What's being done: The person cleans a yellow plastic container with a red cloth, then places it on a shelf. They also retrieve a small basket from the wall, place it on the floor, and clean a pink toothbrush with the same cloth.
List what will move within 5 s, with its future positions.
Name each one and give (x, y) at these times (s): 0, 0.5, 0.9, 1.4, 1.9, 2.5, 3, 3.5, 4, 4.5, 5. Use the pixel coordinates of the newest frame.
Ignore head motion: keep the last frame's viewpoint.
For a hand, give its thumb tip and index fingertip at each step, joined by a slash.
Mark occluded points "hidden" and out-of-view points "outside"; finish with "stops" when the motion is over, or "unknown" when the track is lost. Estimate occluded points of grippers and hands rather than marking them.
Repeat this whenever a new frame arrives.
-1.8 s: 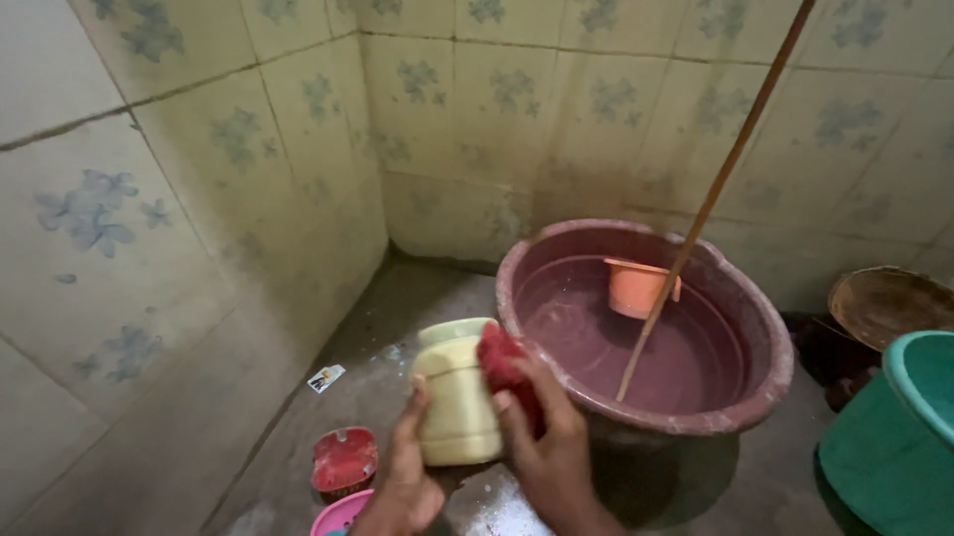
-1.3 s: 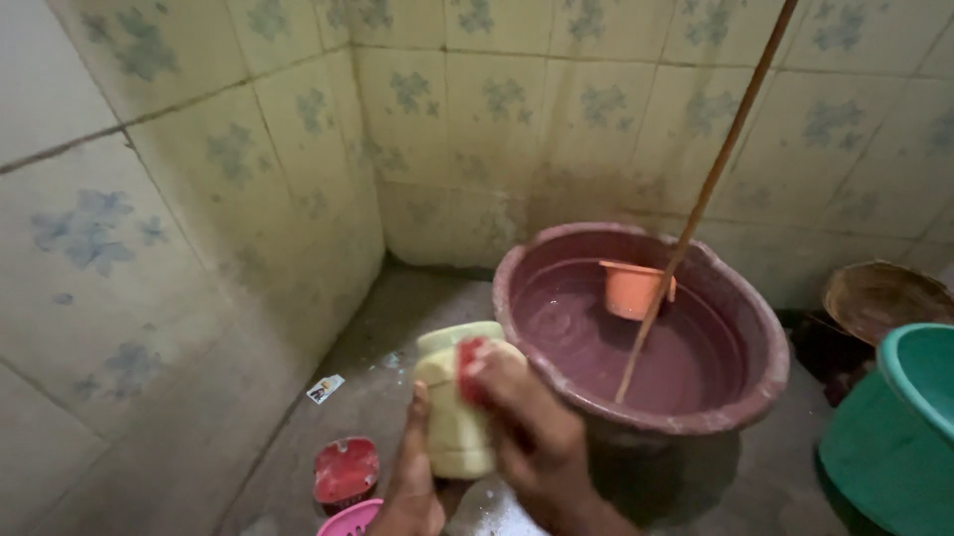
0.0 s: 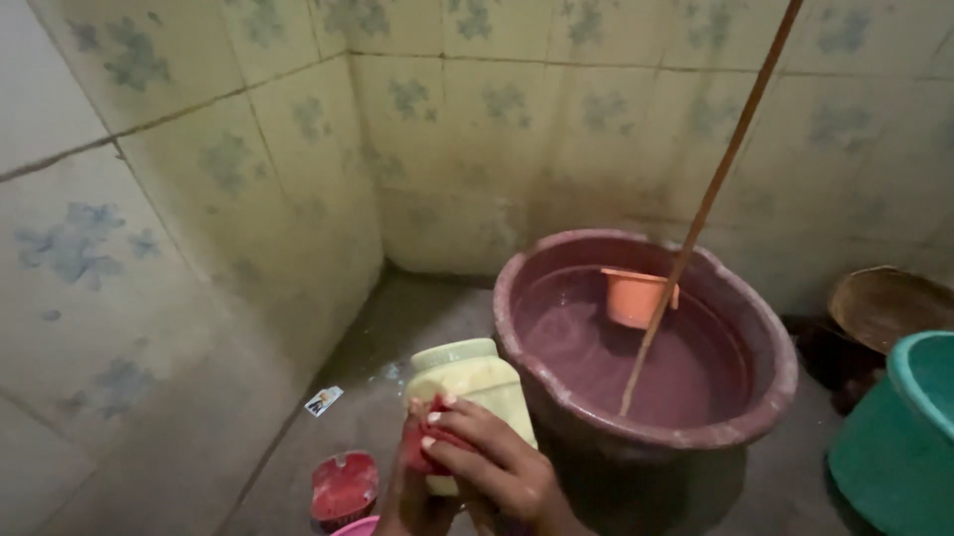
yellow plastic container: (470, 415) (469, 431) (483, 435) (472, 425) (470, 405) (482, 413) (470, 414) (468, 417) (484, 430) (484, 432) (482, 438)
red cloth: (428, 438) (473, 366) (540, 389) (483, 386) (482, 364) (523, 346) (503, 362) (445, 421) (515, 350) (541, 380) (520, 381)
left hand: (419, 403)/(460, 396) (427, 406)/(469, 399) (408, 402)/(428, 410) (416, 402)/(468, 392) (413, 396)/(459, 376) (424, 398)/(467, 391) (415, 402)/(459, 382) (407, 407)/(453, 385) (435, 420)/(476, 405) (412, 414)/(456, 394) (450, 400)/(471, 403)
right hand: (473, 446)/(452, 428) (501, 396)/(484, 366) (538, 397)/(527, 373) (503, 434)/(491, 396) (502, 416)/(488, 385) (524, 383)/(513, 346) (519, 413)/(500, 370) (488, 436)/(462, 409) (532, 378)/(517, 339) (553, 371)/(534, 344) (530, 403)/(517, 365)

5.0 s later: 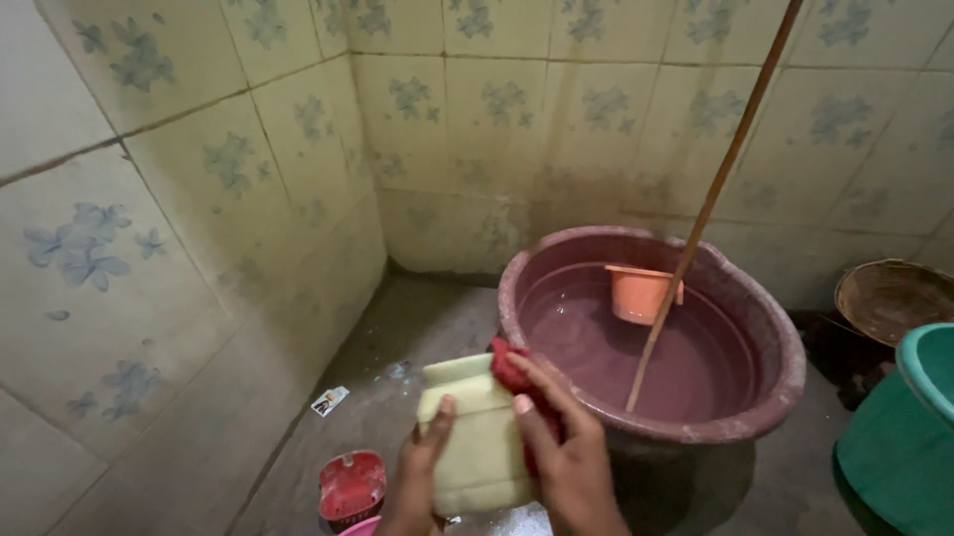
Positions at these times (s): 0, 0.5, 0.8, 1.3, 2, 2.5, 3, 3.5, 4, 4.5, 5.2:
yellow plastic container: (477, 436) (448, 428) (457, 420) (457, 420) (463, 413) (450, 415) (421, 391) (449, 398) (463, 410) (466, 398) (454, 346)
red cloth: (514, 377) (461, 362) (495, 347) (441, 372) (495, 345) (473, 368) (445, 430) (535, 361) (505, 486) stops
left hand: (443, 398)/(465, 401) (398, 402)/(450, 379) (397, 403)/(449, 375) (405, 399)/(453, 381) (409, 388)/(454, 380) (391, 401)/(450, 382) (364, 398)/(432, 386) (420, 383)/(414, 367) (454, 409)/(417, 365) (456, 409)/(434, 358) (439, 353)/(429, 325)
right hand: (524, 399)/(511, 361) (498, 412)/(477, 378) (513, 369)/(497, 335) (483, 398)/(465, 369) (507, 382)/(499, 339) (510, 420)/(492, 373) (488, 438)/(465, 405) (539, 378)/(542, 330) (487, 417)/(479, 357) (488, 401)/(486, 344) (479, 346)/(476, 312)

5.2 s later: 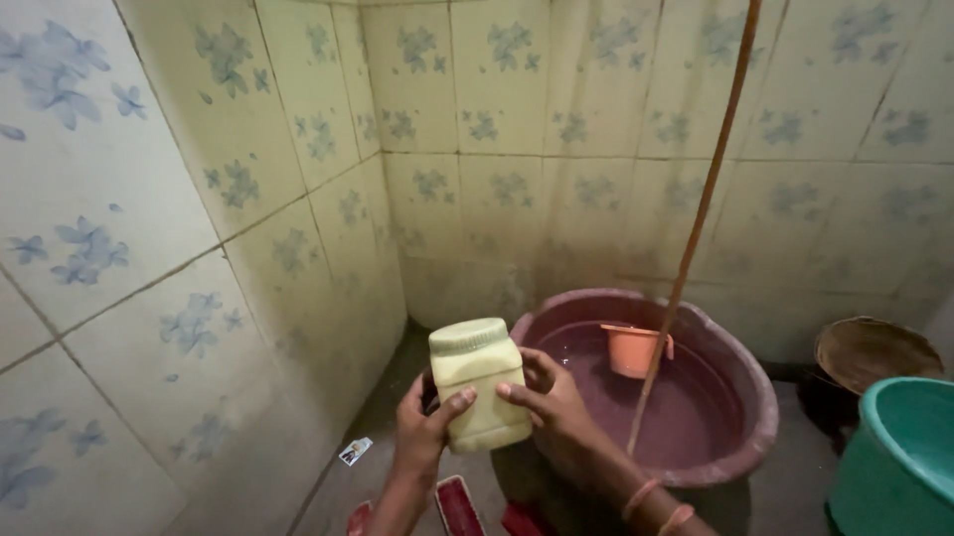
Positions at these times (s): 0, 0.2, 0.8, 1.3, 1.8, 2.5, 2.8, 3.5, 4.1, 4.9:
yellow plastic container: (480, 386) (485, 366) (502, 291) (528, 244) outside hidden hidden hidden hidden hidden
left hand: (467, 391)/(457, 366) (471, 373)/(462, 347) (490, 290)/(482, 274) (519, 241)/(503, 231) outside unknown
right hand: (503, 386)/(501, 355) (511, 367)/(508, 336) (527, 289)/(526, 263) (556, 235)/(550, 218) outside unknown

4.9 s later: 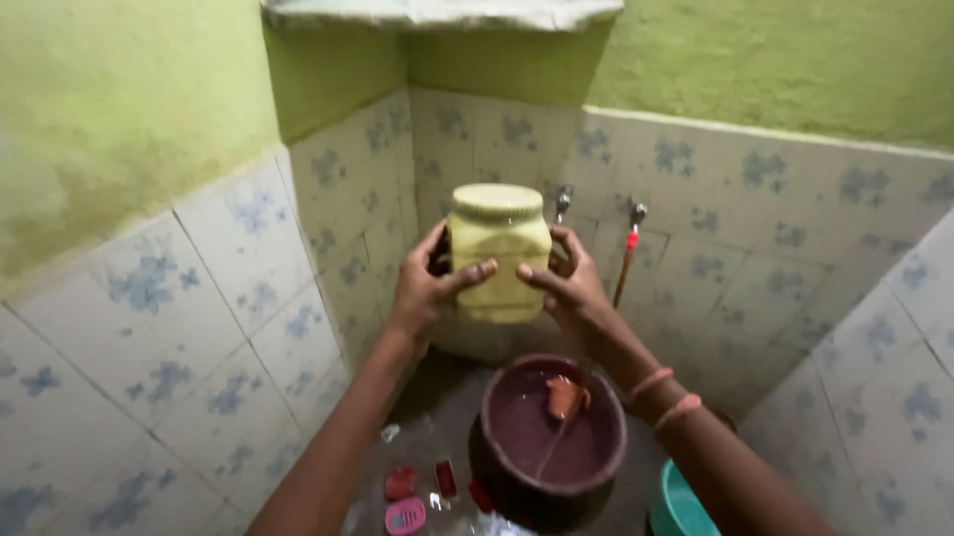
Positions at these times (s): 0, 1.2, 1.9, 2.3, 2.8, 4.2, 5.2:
yellow plastic container: (498, 255) (497, 140) (488, 55) outside outside outside outside
left hand: (493, 267)/(473, 217) (492, 160)/(474, 124) (481, 81)/(468, 57) (467, 18)/outside outside outside outside
right hand: (526, 265)/(535, 226) (514, 161)/(524, 136) (504, 79)/(512, 62) (490, 17)/(500, 2) outside outside outside

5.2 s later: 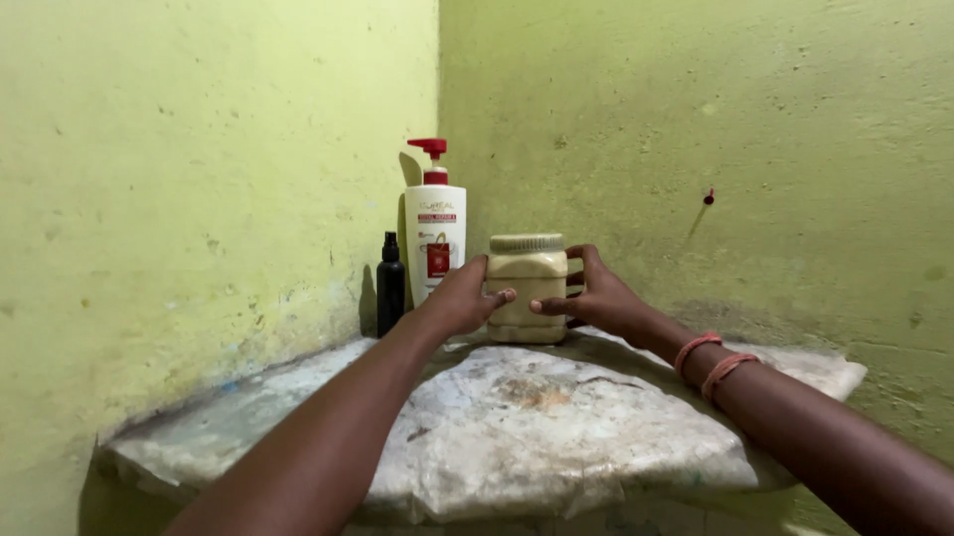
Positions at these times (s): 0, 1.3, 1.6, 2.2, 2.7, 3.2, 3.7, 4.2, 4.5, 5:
left hand: (514, 295)/(494, 276) (501, 321)/(471, 297) (502, 336)/(470, 300) (507, 332)/(466, 283) (504, 330)/(465, 270) (491, 322)/(462, 262) (496, 307)/(459, 267) (517, 295)/(469, 246) (538, 295)/(485, 235) (630, 366)/(570, 257)
right hand: (534, 305)/(562, 256) (531, 300)/(570, 261) (532, 304)/(572, 260) (537, 311)/(579, 240) (534, 310)/(575, 236) (533, 307)/(572, 234) (537, 304)/(568, 242) (549, 345)/(571, 262) (582, 368)/(613, 278) (837, 366)/(885, 245)

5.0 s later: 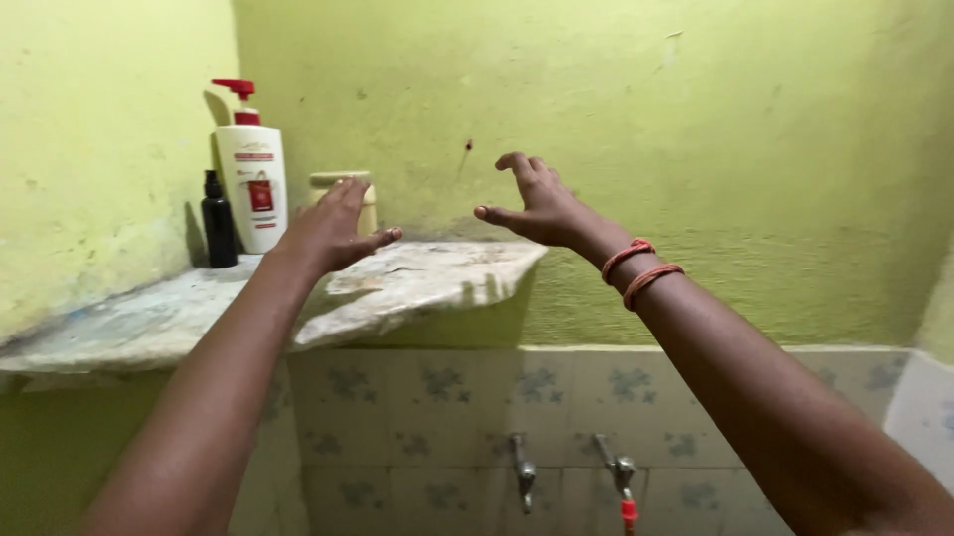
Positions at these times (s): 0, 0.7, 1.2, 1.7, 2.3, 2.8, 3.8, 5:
left hand: (398, 236)/(361, 178) (629, 250)/(581, 200) (941, 292)/(850, 227) outside unknown
right hand: (478, 217)/(502, 167) (762, 245)/(790, 183) outside outside unknown

